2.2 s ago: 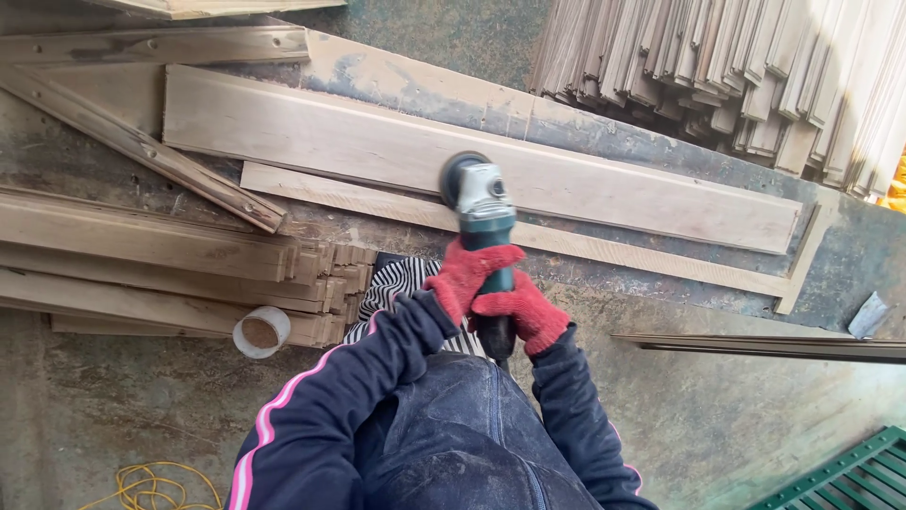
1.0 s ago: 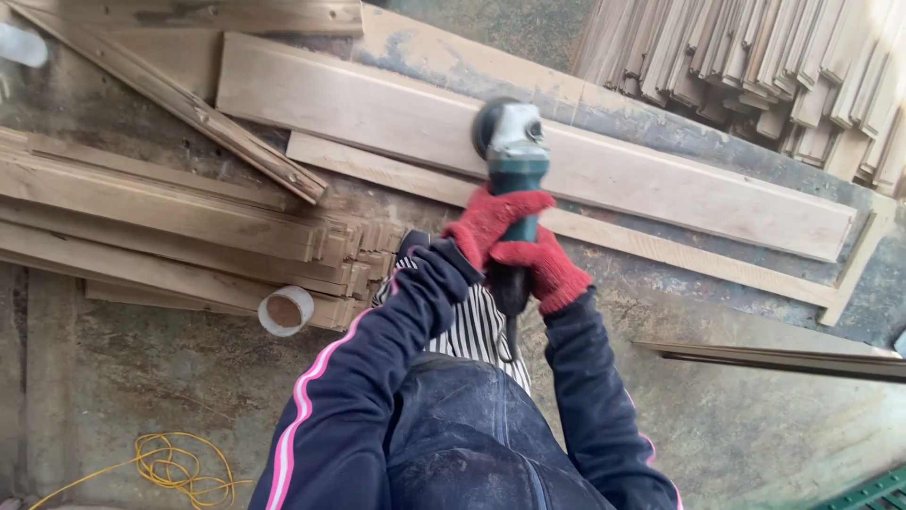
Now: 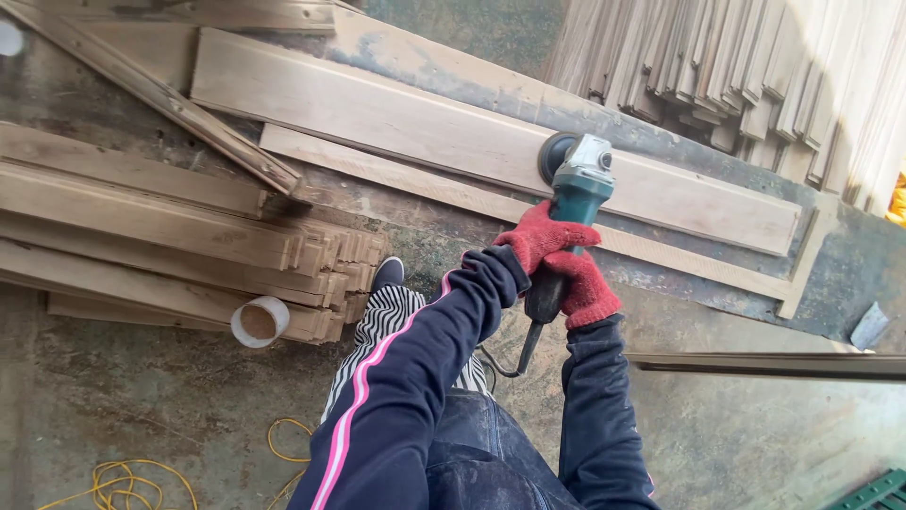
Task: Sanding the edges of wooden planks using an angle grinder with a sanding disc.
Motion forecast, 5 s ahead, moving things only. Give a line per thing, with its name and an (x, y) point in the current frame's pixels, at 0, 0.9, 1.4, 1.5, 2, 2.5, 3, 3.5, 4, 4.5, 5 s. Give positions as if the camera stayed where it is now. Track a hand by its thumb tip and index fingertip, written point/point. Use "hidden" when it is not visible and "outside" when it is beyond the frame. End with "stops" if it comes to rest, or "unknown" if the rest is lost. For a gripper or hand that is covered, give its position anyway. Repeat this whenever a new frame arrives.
teal angle grinder: (575, 207) (262, 146) (471, 188) (435, 183) (407, 179) (553, 226) (378, 162) (284, 141) (562, 227) (462, 200) (299, 140)
left hand: (592, 237)/(571, 216) (300, 173)/(295, 161) (488, 218)/(473, 199) (450, 202)/(444, 187) (441, 209)/(429, 193) (575, 256)/(554, 234) (416, 180)/(401, 170) (327, 167)/(320, 152) (571, 254)/(552, 230) (487, 226)/(470, 207) (336, 155)/(326, 148)
right hand: (546, 264)/(547, 244) (257, 220)/(274, 201) (444, 254)/(452, 237) (409, 251)/(418, 232) (385, 254)/(395, 233) (539, 290)/(541, 272) (363, 233)/(372, 213) (275, 227)/(284, 202) (557, 284)/(553, 273) (446, 267)/(451, 247) (291, 215)/(301, 196)

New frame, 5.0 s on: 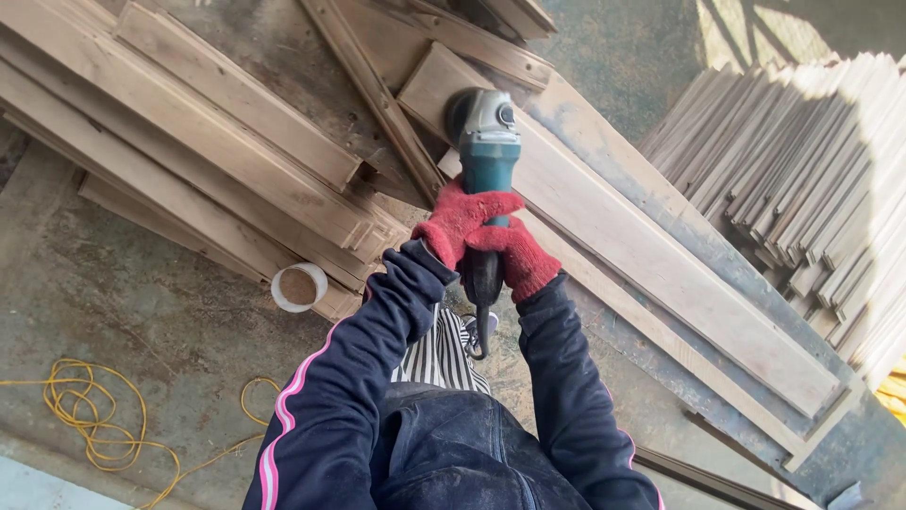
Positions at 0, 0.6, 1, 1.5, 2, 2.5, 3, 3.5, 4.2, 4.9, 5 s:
teal angle grinder: (488, 173) (557, 225) (601, 269) (631, 277) (680, 327) (566, 206) (447, 129) (655, 309) (627, 276) (626, 290) (596, 270)
left hand: (515, 199)/(495, 183) (582, 256)/(562, 235) (618, 303)/(602, 276) (643, 305)/(627, 283) (705, 367)/(675, 325) (586, 233)/(565, 214) (481, 156)/(458, 140) (681, 347)/(653, 315) (636, 302)/(618, 277) (642, 321)/(618, 292) (615, 293)/(594, 270)
right hand: (462, 239)/(466, 220) (525, 280)/(526, 259) (571, 320)/(570, 298) (602, 328)/(602, 311) (643, 366)/(636, 352) (541, 265)/(540, 246) (429, 202)/(431, 182) (616, 351)/(612, 331) (607, 333)/(606, 312) (602, 341)/(598, 321) (574, 323)/(573, 306)

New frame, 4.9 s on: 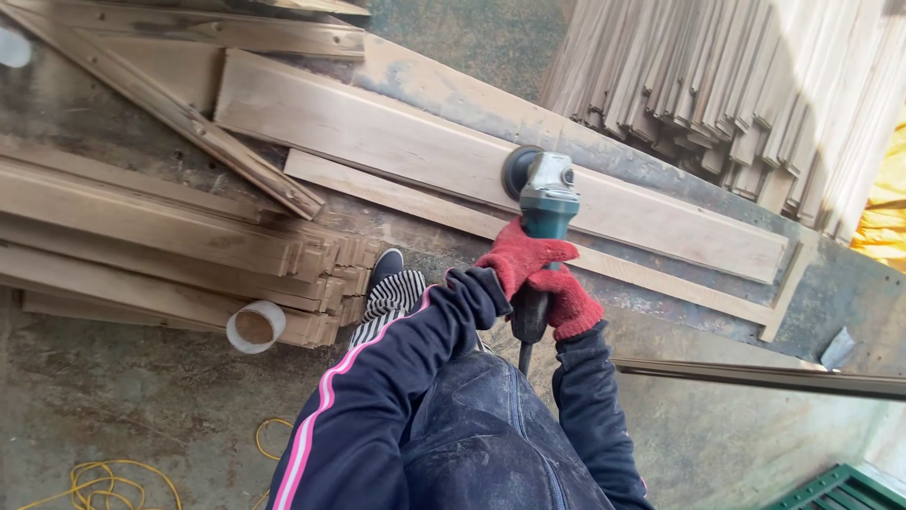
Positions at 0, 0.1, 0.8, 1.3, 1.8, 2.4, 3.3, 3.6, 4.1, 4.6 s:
teal angle grinder: (544, 225) (504, 217) (591, 250) (603, 252) (439, 193) (629, 241) (820, 430) (818, 467) (826, 453) (840, 397)
wide pale wooden plank: (507, 173) (507, 173) (507, 173) (507, 173) (507, 173) (507, 173) (598, 187) (615, 128) (704, 107) outside
left hand: (569, 250)/(545, 228) (530, 232)/(509, 215) (618, 274)/(596, 250) (624, 274)/(598, 249) (455, 213)/(440, 191) (633, 265)/(612, 240) (624, 236)/(651, 146) (651, 175)/(646, 115) (736, 127)/(736, 110) outside
right hand: (531, 283)/(525, 264) (495, 277)/(492, 259) (569, 298)/(568, 281) (586, 305)/(580, 290) (435, 256)/(433, 238) (619, 292)/(616, 275) (788, 442)/(770, 407) (785, 472)/(768, 437) (794, 462)/(774, 425) (812, 414)/(792, 378)

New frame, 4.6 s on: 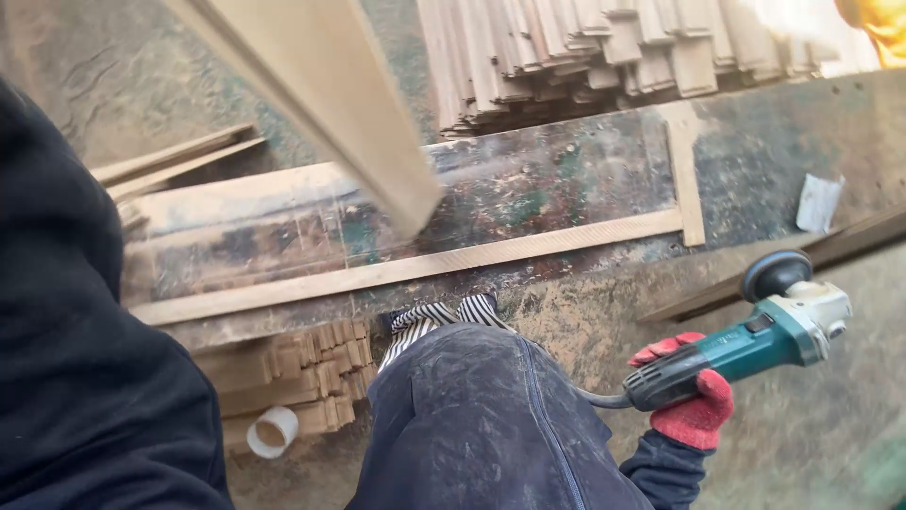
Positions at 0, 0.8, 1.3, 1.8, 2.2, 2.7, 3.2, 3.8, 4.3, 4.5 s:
teal angle grinder: (743, 344) (729, 308) (725, 321) (741, 326) (731, 323) (657, 306) (325, 273) (304, 276) (251, 283) (227, 288)
wide pale wooden plank: (297, 71) (302, 267) (362, 220) (323, 222) (341, 229) (445, 205) stops
left hand: (56, 99)/(51, 90) (282, 291)/(284, 301) (330, 235)/(335, 253) (311, 258)/(307, 268) (376, 240)/(349, 199) (463, 263)/(433, 203) (348, 269)/(349, 251) (327, 270)/(337, 256) (272, 275)/(281, 264) (240, 280)/(254, 271)
right hand: (707, 381)/(688, 338) (706, 347)/(679, 305) (711, 344)/(685, 307) (712, 371)/(682, 331) (707, 370)/(677, 329) (628, 354)/(607, 315) (319, 351)/(332, 308) (284, 347)/(300, 315) (240, 345)/(253, 319) (224, 343)/(239, 318)

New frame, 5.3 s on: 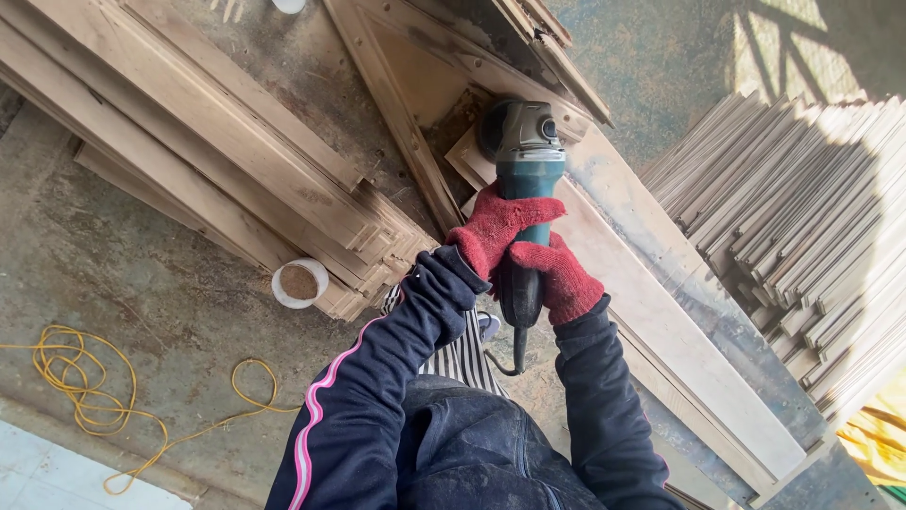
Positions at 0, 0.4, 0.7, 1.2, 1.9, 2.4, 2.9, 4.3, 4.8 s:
teal angle grinder: (525, 194) (501, 209) (521, 206) (496, 217) (529, 215) (639, 325) (576, 254) (511, 196) (573, 261)
left hand: (547, 198)/(537, 193) (518, 216)/(512, 210) (544, 211)/(534, 202) (527, 222)/(510, 211) (557, 224)/(541, 209) (658, 345)/(641, 314) (599, 269)/(582, 247) (537, 206)/(520, 191) (596, 275)/(581, 254)
right hand: (496, 249)/(507, 232) (478, 281)/(483, 253) (493, 272)/(497, 248) (474, 288)/(481, 258) (500, 279)/(505, 259) (608, 361)/(605, 345) (551, 305)/(551, 288) (486, 257)/(487, 234) (547, 311)/(545, 298)

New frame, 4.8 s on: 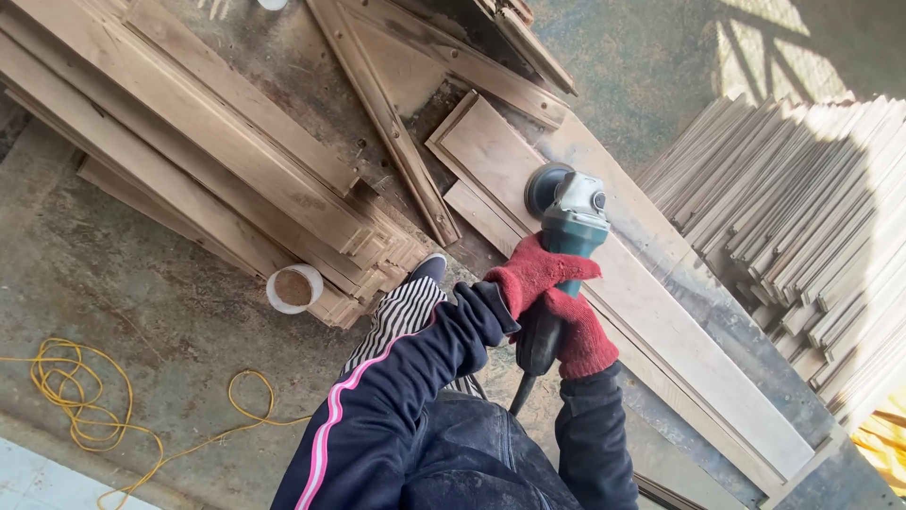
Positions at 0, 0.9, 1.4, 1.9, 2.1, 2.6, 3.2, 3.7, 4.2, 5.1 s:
teal angle grinder: (566, 246) (598, 278) (525, 197) (530, 205) (523, 187) (502, 180) (639, 326) (565, 226) (612, 278) (579, 244)
left hand: (589, 260)/(574, 243) (619, 290)/(602, 271) (551, 210)/(533, 198) (554, 219)/(539, 207) (547, 198)/(530, 189) (532, 197)/(514, 184) (661, 356)/(640, 320) (586, 249)/(566, 229) (628, 303)/(610, 278) (597, 266)/(578, 243)
right hand: (541, 294)/(539, 284) (569, 318)/(567, 306) (502, 251)/(502, 240) (506, 254)/(506, 245) (500, 239)/(500, 232) (478, 236)/(480, 229) (621, 353)/(610, 341) (545, 264)/(537, 258) (595, 307)/(581, 300) (558, 278)/(550, 274)

